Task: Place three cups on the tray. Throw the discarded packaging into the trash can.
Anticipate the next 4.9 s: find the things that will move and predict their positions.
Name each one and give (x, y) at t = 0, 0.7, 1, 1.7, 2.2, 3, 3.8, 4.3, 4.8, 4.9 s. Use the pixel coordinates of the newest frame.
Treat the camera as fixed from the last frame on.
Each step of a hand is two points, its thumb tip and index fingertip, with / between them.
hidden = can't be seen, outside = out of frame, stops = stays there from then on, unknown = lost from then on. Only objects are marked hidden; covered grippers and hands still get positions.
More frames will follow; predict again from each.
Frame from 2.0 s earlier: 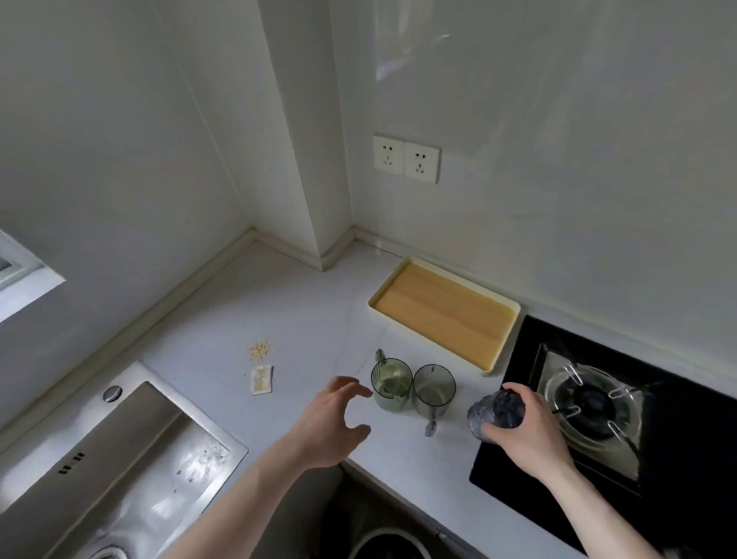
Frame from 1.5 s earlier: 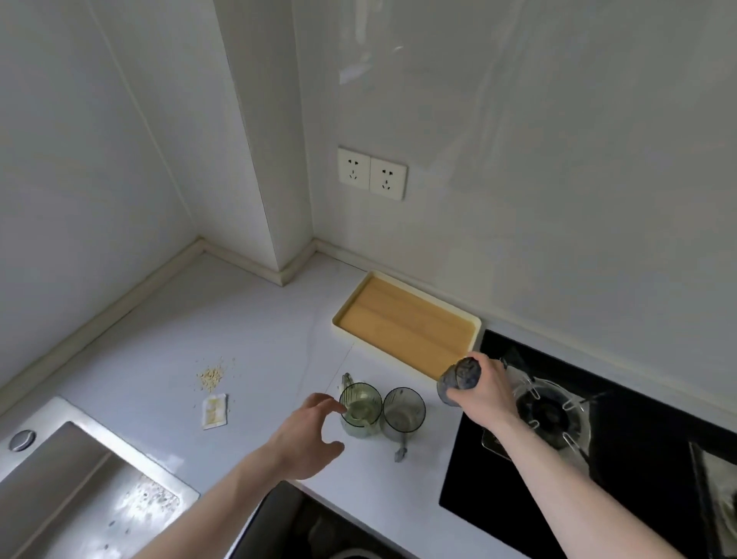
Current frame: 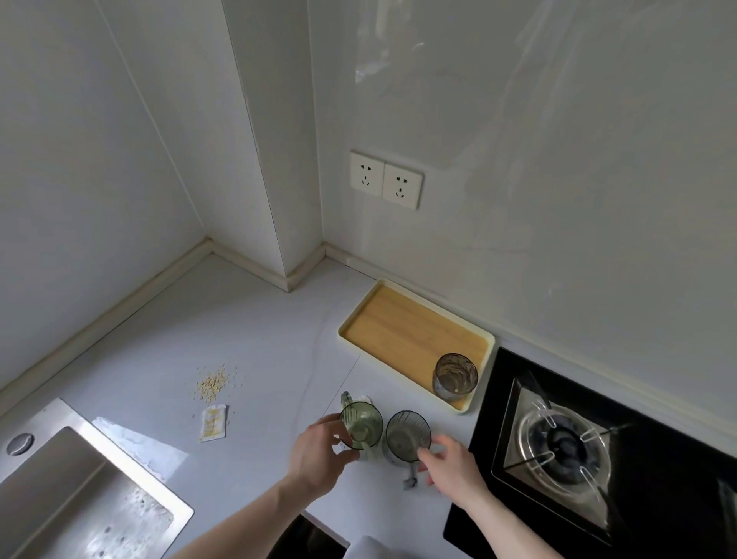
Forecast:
smoky gray mug: (407, 438) (413, 347) (420, 354) stops
green translucent mug: (362, 425) (317, 397) (316, 392) (370, 337) (389, 335) (389, 345) stops
left hand: (363, 453)/(351, 451) (317, 424)/(309, 422) (315, 419)/(305, 417) (369, 352)/(362, 347) (389, 352)/(380, 347) (325, 416)/(333, 390) outside/(214, 513) outside outside unknown
right hand: (419, 450)/(423, 442) (421, 351)/(434, 344) (431, 358)/(444, 349) (464, 442)/(488, 417) (494, 519)/(521, 495) (451, 456)/(465, 430) (307, 511)/(303, 473) outside outside outside

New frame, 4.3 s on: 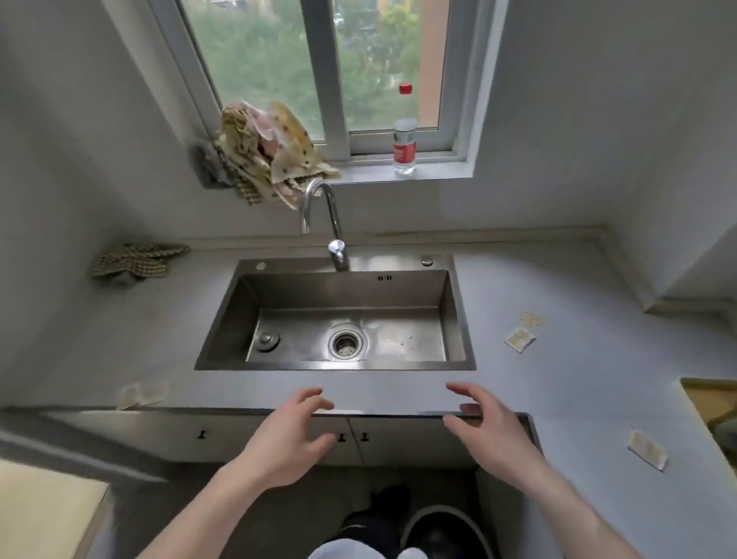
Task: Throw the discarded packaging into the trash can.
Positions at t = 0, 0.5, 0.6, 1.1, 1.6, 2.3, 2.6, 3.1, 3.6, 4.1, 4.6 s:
pair of pale sachets: (142, 394) (142, 394) (142, 394) (118, 434) (142, 423) (176, 372) (257, 371) (361, 485) (415, 555) hidden hidden
left hand: (330, 433)/(332, 405) (185, 421)/(186, 397) (155, 416)/(157, 393) (79, 417)/(64, 406) (102, 416)/(93, 415) (146, 366)/(138, 370) (215, 374)/(206, 377) (346, 476)/(333, 474) outside/(416, 557) outside outside/(423, 552)
right hand: (444, 411)/(445, 380) (288, 407)/(286, 380) (263, 397)/(262, 371) (198, 377)/(202, 356) (195, 385)/(201, 368) (245, 404)/(246, 388) (325, 451)/(326, 433) outside outside outside outside

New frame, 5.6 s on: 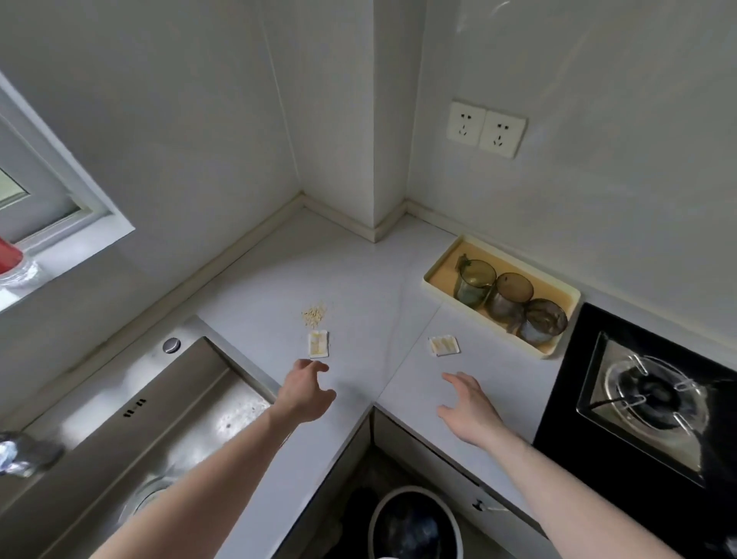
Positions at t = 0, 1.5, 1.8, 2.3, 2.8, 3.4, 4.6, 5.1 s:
small white sachet: (318, 343) (350, 376) (397, 524) outside outside hidden hidden hidden
small white sachet: (444, 345) (477, 517) (481, 551) outside hidden hidden hidden hidden
left hand: (333, 391)/(326, 368) (351, 420)/(336, 387) outside/(392, 527) outside outside outside outside outside
right hand: (440, 404)/(443, 373) (466, 555)/(472, 521) outside/(479, 557) outside outside outside outside outside

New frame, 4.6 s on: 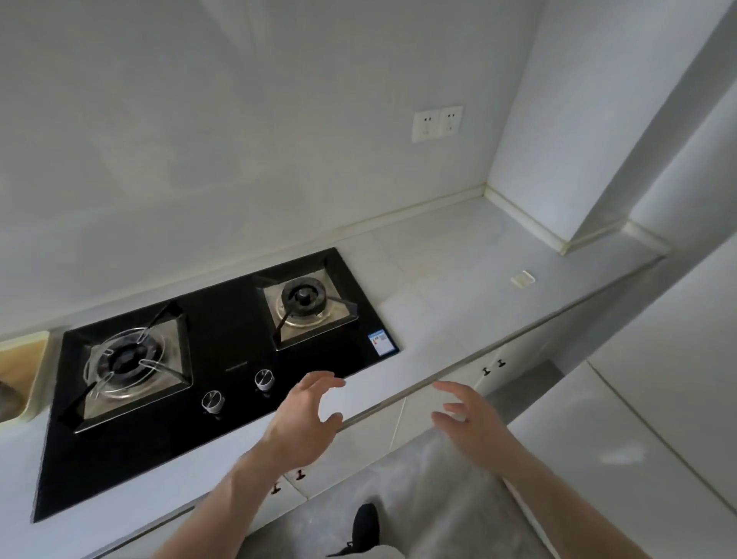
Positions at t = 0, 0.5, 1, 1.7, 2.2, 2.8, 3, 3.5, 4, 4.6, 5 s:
small white sachet: (523, 279) (523, 279) (523, 279) (449, 297) (306, 442) outside outside outside hidden hidden hidden
left hand: (340, 412)/(346, 380) (389, 325)/(392, 304) (404, 322)/(395, 305) (383, 377)/(368, 360) outside outside outside outside outside outside unknown
right hand: (434, 411)/(432, 384) (496, 327)/(496, 310) (515, 291)/(511, 287) (457, 312)/(446, 300) (324, 462)/(301, 442) outside outside outside outside outside unknown

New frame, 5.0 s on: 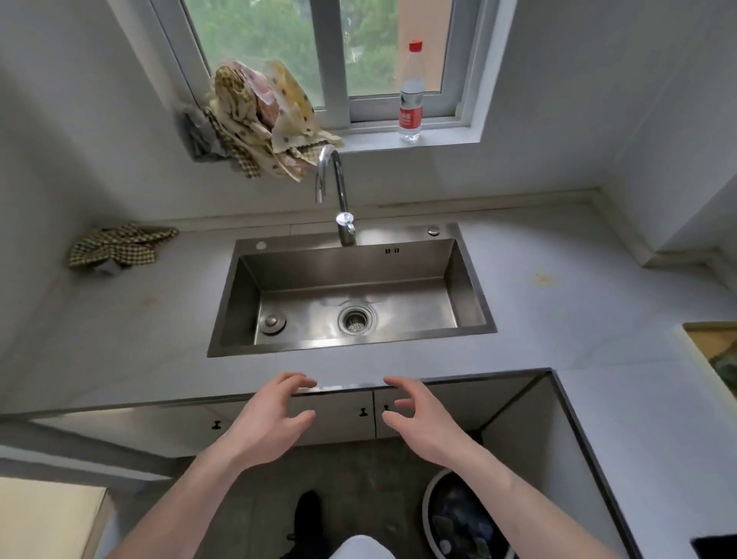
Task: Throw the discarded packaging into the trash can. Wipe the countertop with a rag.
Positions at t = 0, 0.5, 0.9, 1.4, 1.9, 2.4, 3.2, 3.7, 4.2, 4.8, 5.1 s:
yellow checkered rag: (119, 246) (119, 246) (119, 246) (119, 246) (115, 246) (126, 204) (184, 362) outside outside outside outside
left hand: (313, 410)/(319, 384) (197, 342)/(204, 324) (152, 308)/(157, 294) (149, 276)/(151, 267) (157, 270)/(152, 257) (114, 204)/(113, 197) (229, 367)/(247, 370) (401, 518)/(423, 523) (436, 490)/(437, 495) (440, 518)/(435, 513) (441, 521)/(429, 520)
right hand: (386, 409)/(385, 375) (280, 340)/(286, 312) (252, 313)/(255, 291) (220, 290)/(230, 270) (207, 299)/(218, 280) (194, 286)/(203, 265) (244, 396)/(259, 367) (389, 556)/(390, 554) outside outside outside

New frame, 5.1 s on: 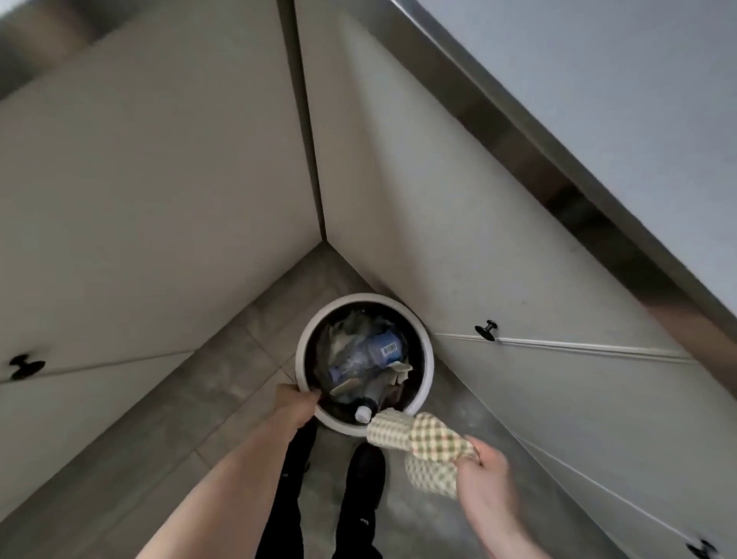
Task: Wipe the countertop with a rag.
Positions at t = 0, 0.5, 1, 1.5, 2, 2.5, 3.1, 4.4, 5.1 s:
yellow checkered rag: (426, 447) (457, 555) hidden hidden hidden hidden hidden hidden hidden
round white-rimmed trash can: (364, 364) (324, 419) outside hidden hidden hidden hidden hidden hidden
left hand: (320, 392)/(308, 399) (283, 464)/(276, 468) outside unknown
right hand: (462, 467)/(447, 461) (498, 525)/(463, 524) unknown

